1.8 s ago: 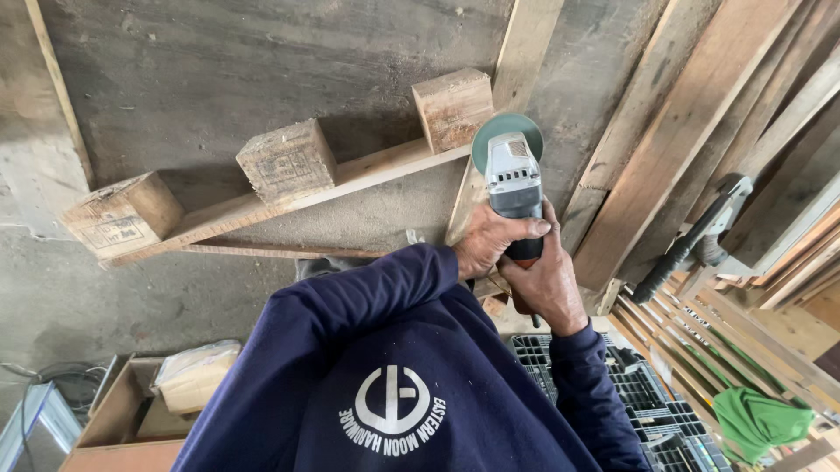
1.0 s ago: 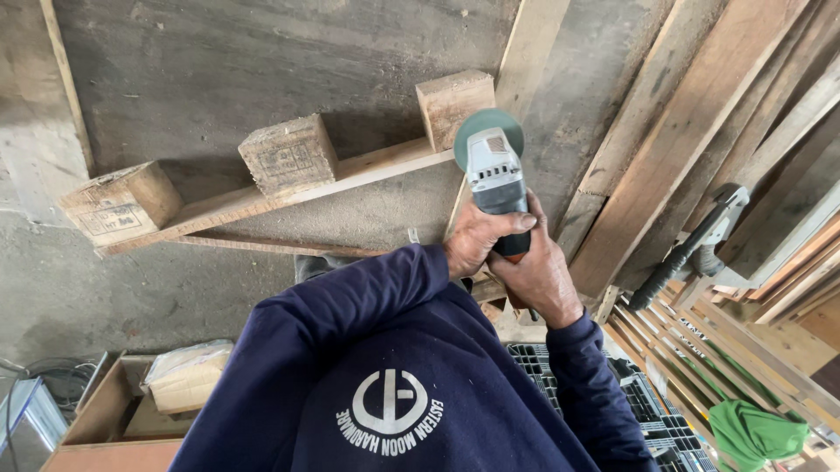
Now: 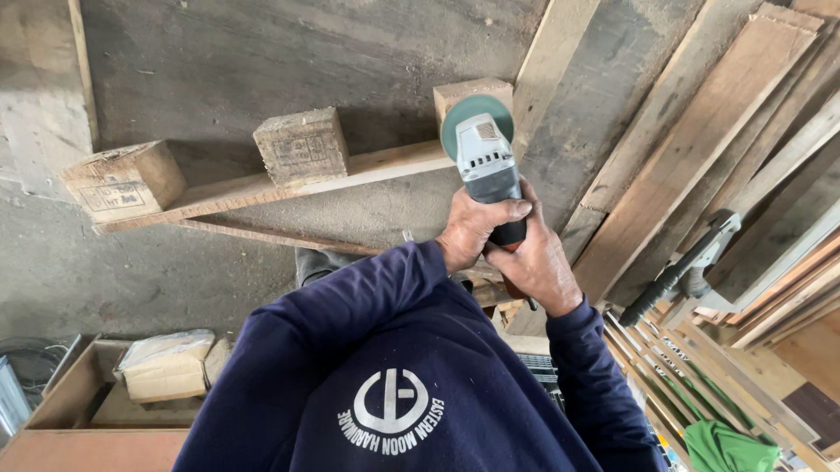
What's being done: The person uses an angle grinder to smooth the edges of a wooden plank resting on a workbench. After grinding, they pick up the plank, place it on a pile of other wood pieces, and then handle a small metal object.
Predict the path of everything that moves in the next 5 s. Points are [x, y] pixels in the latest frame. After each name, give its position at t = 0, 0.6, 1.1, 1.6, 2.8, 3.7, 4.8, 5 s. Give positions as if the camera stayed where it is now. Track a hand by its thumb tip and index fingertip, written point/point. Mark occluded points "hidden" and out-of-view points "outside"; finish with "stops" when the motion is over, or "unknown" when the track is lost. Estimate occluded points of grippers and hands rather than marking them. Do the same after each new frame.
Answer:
angle grinder with green disc: [492, 180] [468, 219] [483, 185] [475, 201] [501, 200] [517, 212] [504, 174] [488, 187]
left hand: [527, 207]/[524, 187] [501, 245]/[499, 230] [516, 210]/[510, 199] [509, 224]/[507, 213] [533, 230]/[530, 221] [550, 243]/[545, 232] [532, 205]/[532, 189] [519, 217]/[520, 201]
right hand: [486, 249]/[527, 174] [470, 285]/[503, 216] [481, 255]/[517, 188] [473, 270]/[509, 205] [487, 267]/[515, 218] [505, 280]/[542, 223] [493, 244]/[537, 176] [485, 258]/[520, 193]

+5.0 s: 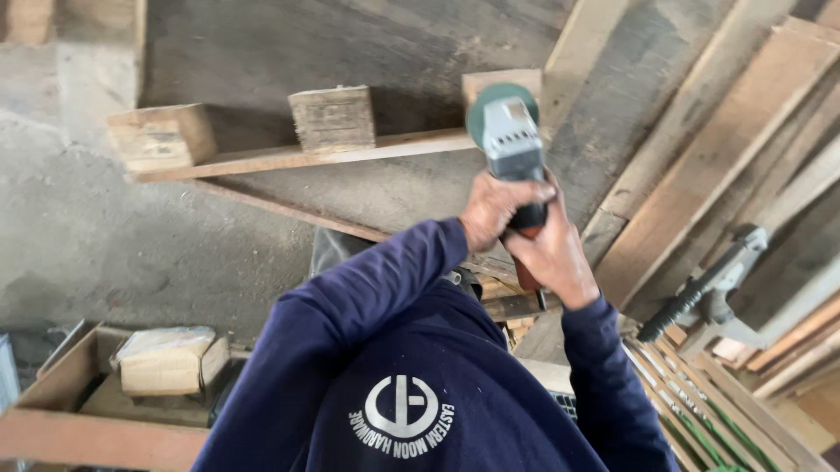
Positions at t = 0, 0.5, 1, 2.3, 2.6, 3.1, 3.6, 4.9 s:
angle grinder with green disc: [514, 160] [416, 213] [366, 188] [373, 159] [372, 180] [356, 151] [326, 158] [323, 163]
left hand: [545, 190]/[546, 176] [442, 243]/[444, 227] [387, 222]/[389, 211] [392, 198]/[397, 201] [394, 210]/[399, 198] [379, 180]/[385, 167] [354, 185]/[363, 171] [348, 194]/[353, 186]
right hand: [507, 233]/[546, 168] [406, 283]/[444, 219] [351, 264]/[396, 204] [358, 238]/[391, 193] [364, 253]/[405, 190] [353, 229]/[392, 154] [333, 237]/[359, 154] [330, 247]/[356, 177]

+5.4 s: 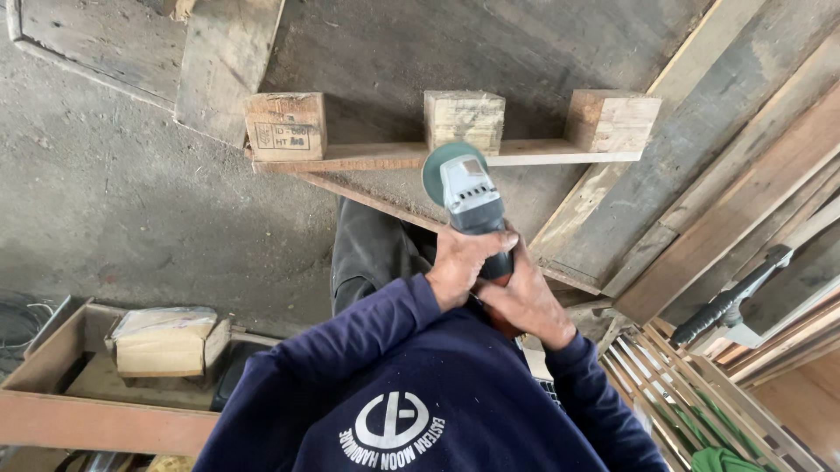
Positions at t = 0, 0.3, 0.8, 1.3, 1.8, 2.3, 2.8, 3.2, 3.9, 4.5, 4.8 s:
angle grinder with green disc: [476, 212] [482, 211] [500, 194] [510, 214] [517, 207] [505, 215] [517, 204] [481, 208] [543, 207] [506, 182] [518, 179]
left hand: [513, 233]/[509, 220] [517, 231]/[519, 227] [530, 224]/[529, 219] [545, 239]/[542, 234] [548, 240]/[546, 231] [536, 245]/[532, 236] [545, 236]/[541, 228] [515, 233]/[510, 211] [567, 240]/[561, 220] [536, 210]/[535, 195] [549, 206]/[545, 192]
right hand: [477, 285]/[499, 217] [485, 286]/[506, 224] [490, 278]/[495, 254] [504, 284]/[527, 238] [510, 280]/[526, 243] [497, 284]/[519, 243] [502, 276]/[521, 237] [483, 275]/[515, 203] [518, 270]/[562, 212] [499, 252]/[538, 180] [505, 250]/[547, 182]

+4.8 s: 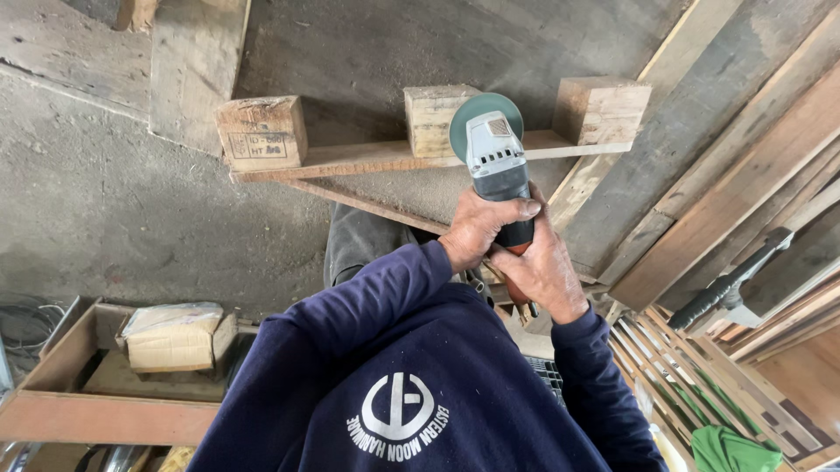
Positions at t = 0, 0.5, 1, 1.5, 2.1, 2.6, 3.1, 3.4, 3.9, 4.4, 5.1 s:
angle grinder with green disc: [500, 177] [523, 175] [491, 173] [523, 177] [425, 233] [338, 241] [356, 239] [431, 226] [509, 218] [338, 238] [330, 230]
left hand: [531, 205]/[528, 189] [552, 211]/[551, 196] [522, 204]/[521, 190] [546, 215]/[547, 203] [456, 265]/[454, 246] [369, 265]/[368, 244] [387, 260]/[387, 243] [458, 256]/[455, 240] [526, 250]/[526, 237] [367, 265]/[366, 245] [354, 259]/[354, 235]
right hand: [488, 250]/[530, 179] [505, 250]/[550, 184] [477, 246]/[523, 176] [491, 247]/[530, 206] [421, 300]/[457, 232] [354, 306]/[370, 234] [365, 305]/[389, 238] [428, 288]/[461, 232] [482, 276]/[510, 241] [341, 304]/[369, 241] [347, 297]/[363, 233]

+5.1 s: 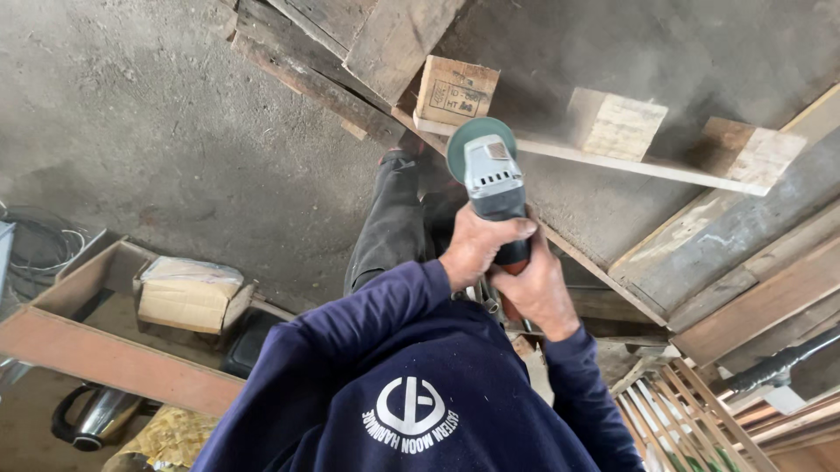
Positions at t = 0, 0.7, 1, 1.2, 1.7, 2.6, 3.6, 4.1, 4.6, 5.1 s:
angle grinder with green disc: [497, 198] [531, 128] [520, 119] [508, 118] [496, 91] [502, 82] [537, 125] [526, 109] [532, 130] [548, 122]
left hand: [528, 228]/[522, 207] [570, 143]/[572, 126] [560, 133]/[561, 115] [552, 126]/[549, 105] [542, 88]/[537, 77] [553, 74]/[547, 59] [579, 113]/[575, 104] [573, 114]/[572, 114] [573, 123]/[570, 113] [595, 131]/[595, 124]
right hand: [491, 268]/[520, 210] [557, 200]/[573, 123] [550, 189]/[554, 95] [552, 185]/[542, 86] [555, 146]/[524, 53] [565, 135]/[530, 38] [576, 186]/[561, 91] [572, 174]/[563, 89] [571, 190]/[561, 104] [586, 189]/[585, 107]

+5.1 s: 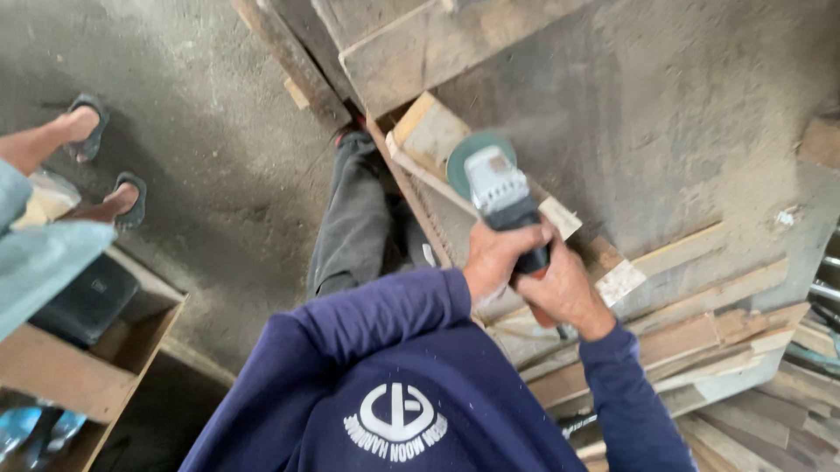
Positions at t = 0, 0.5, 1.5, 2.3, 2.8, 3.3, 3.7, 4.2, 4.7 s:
angle grinder with green disc: [505, 207] [532, 189] [517, 199] [468, 185] [472, 194] [454, 174] [517, 213] [494, 225] [487, 237]
left hand: [541, 237]/[541, 228] [562, 220]/[560, 195] [550, 224]/[545, 202] [507, 199]/[503, 176] [514, 209]/[508, 183] [495, 195]/[489, 168] [551, 239]/[547, 215] [524, 253]/[514, 233] [519, 259]/[509, 234]
right hand: [512, 273]/[535, 206] [530, 257]/[563, 184] [525, 259]/[548, 184] [496, 244]/[496, 161] [501, 253]/[502, 169] [487, 236]/[484, 152] [532, 274]/[549, 200] [493, 294]/[509, 236] [479, 302]/[495, 254]

